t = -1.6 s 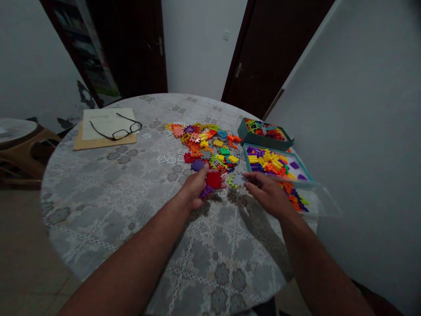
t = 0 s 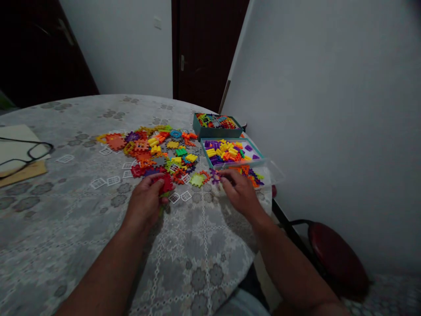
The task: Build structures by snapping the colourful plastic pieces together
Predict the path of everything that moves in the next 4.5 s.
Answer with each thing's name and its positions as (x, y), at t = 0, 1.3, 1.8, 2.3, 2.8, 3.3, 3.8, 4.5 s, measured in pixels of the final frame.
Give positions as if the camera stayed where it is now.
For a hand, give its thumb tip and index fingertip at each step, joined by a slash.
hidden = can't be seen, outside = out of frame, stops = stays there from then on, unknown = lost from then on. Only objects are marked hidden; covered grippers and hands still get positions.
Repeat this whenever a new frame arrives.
red square gear tile: (166, 183) (176, 184) (183, 195) (211, 125) stops
lime green square gear tile: (197, 180) (197, 180) (197, 180) (197, 180) (197, 180) (194, 181) (174, 206) hidden
left hand: (167, 181)/(164, 175) (177, 179)/(174, 180) (181, 183)/(180, 188) (159, 176)/(162, 183) (152, 176)/(156, 179) (160, 181)/(161, 177) (164, 185)/(166, 181) (193, 215)/(180, 182)
right hand: (223, 180)/(217, 176) (234, 176)/(228, 172) (191, 196)/(187, 199) (212, 128)/(211, 127) (193, 158)/(190, 152) (190, 186)/(193, 174) (174, 184)/(164, 178) (179, 154)/(184, 155)

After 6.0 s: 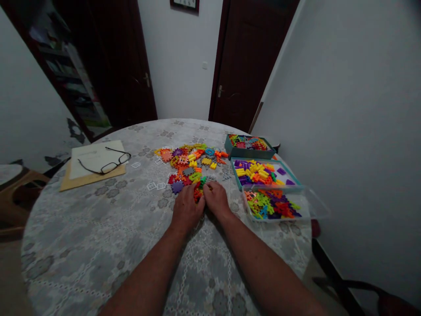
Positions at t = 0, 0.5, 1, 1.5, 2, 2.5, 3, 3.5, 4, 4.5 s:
light blue gear piece: hidden (209, 192) (207, 191) (204, 190) (204, 189) (203, 190) (205, 191) (202, 186) (195, 186) (195, 187)
left hand: (202, 196)/(199, 185) (203, 194)/(203, 190) (203, 190)/(201, 186) (197, 185)/(196, 179) (204, 185)/(201, 183) (206, 189)/(205, 185) (208, 190)/(207, 188) (206, 186)/(204, 183) (199, 184)/(199, 182) (200, 184)/(198, 183)
right hand: (207, 185)/(204, 189) (214, 182)/(210, 184) (209, 187)/(204, 190) (209, 183)/(204, 186) (210, 183)/(206, 185) (215, 183)/(208, 185) (217, 183)/(209, 184) (221, 182)/(210, 180) (224, 180)/(212, 182) (219, 190)/(212, 188)

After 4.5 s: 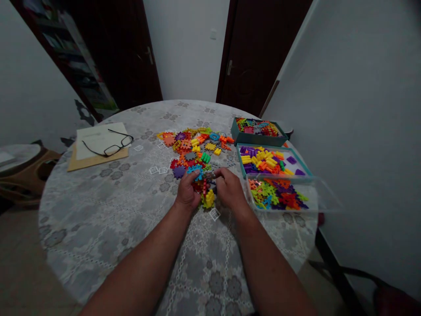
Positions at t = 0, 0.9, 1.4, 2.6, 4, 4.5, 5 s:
lime green square gear tile: (206, 203) (206, 203) (206, 203) (209, 203) (248, 131) (241, 128) (241, 128)
yellow ridged block: (210, 198) (213, 193) (248, 168) hidden hidden hidden hidden
right hand: (220, 178)/(214, 175) (217, 198)/(211, 193) (250, 171)/(245, 163) (207, 213)/(211, 200) (250, 135)/(248, 130) (239, 148)/(236, 148) (216, 187)/(215, 180)

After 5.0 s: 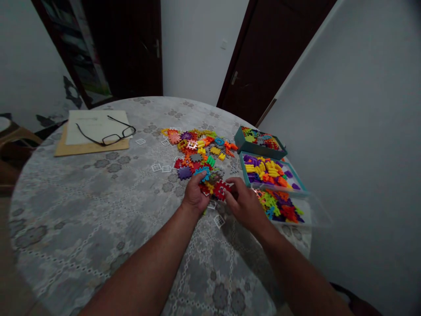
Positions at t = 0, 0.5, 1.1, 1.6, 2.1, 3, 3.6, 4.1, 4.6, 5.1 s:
handful of colourful plastic pieces: (209, 183) (212, 184) (214, 185) stops
dark red gear piece: (220, 190) (259, 143) hidden hidden hidden hidden hidden hidden hidden hidden
grey gear piece: (214, 177) (217, 182) (221, 182) (231, 184) (231, 187) (260, 140) hidden hidden hidden hidden
small green snap piece: hidden hidden hidden hidden hidden (224, 180) (226, 181) (261, 185) hidden hidden
light blue gear piece: (203, 174) (206, 176) (208, 176) (213, 179) stops
left hand: (208, 171)/(209, 170) (211, 174)/(210, 173) (214, 175)/(214, 173) (217, 178)/(220, 178) (219, 179)/(220, 176) (219, 179)/(216, 175) (219, 180)/(221, 176) stops
right hand: (226, 192)/(225, 185) (258, 147)/(256, 143) (238, 175)/(230, 168) (233, 184)/(231, 183) (236, 183)/(237, 173) (258, 147)/(262, 136) (229, 187)/(223, 176) (265, 190)/(263, 188) (280, 198)/(275, 195) (222, 202)/(224, 195)

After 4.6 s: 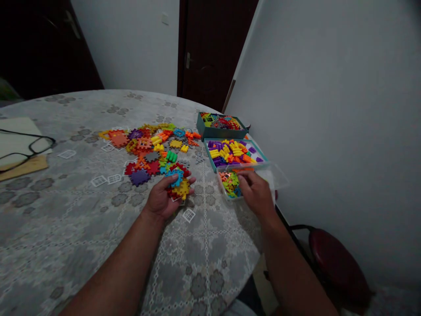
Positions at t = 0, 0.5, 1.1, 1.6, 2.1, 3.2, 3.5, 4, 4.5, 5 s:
yellow square gear tile: (183, 188) (183, 187) (185, 186) (193, 184) (218, 174) (227, 173) (221, 175) (214, 119) hidden hidden
right hand: (241, 177)/(236, 176) (185, 199)/(186, 191) (193, 194)/(191, 191) (202, 186)/(201, 186) (226, 171)/(225, 170) (236, 168)/(232, 167) (229, 169)/(227, 169) (219, 122)/(221, 121) (194, 192)/(190, 190) (196, 192)/(194, 191)

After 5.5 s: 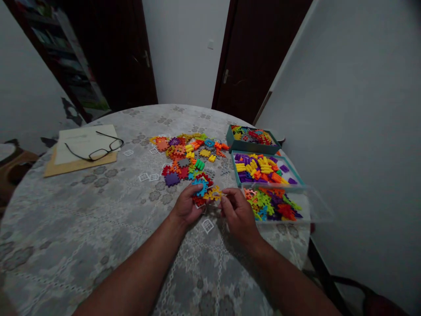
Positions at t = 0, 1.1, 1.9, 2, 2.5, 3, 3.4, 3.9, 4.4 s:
handful of colourful plastic pieces: (201, 191) (207, 196) (203, 198) (203, 199) (203, 195) (203, 200) (201, 202) (202, 196) (208, 198)
light blue gear piece: (200, 187) (203, 193) (212, 189) (215, 192) (256, 131) (263, 133) (263, 133) (263, 133) hidden
red toothed ring: hidden (210, 184) (204, 183) (204, 185) (207, 186) (210, 187) (226, 175) (232, 174) (256, 132)
left hand: (204, 186)/(206, 180) (202, 177)/(211, 182) (208, 185)/(207, 185) (208, 185)/(208, 184) (205, 184)/(207, 185) (207, 183)/(209, 183) (206, 183)/(210, 185) (198, 192)/(202, 180) (209, 188)/(208, 185)
right hand: (222, 198)/(220, 194) (209, 204)/(207, 194) (222, 196)/(219, 188) (223, 197)/(220, 190) (255, 139)/(256, 135) (218, 183)/(213, 179) (229, 176)/(229, 173) (237, 174)/(236, 173) (251, 140)/(252, 137)

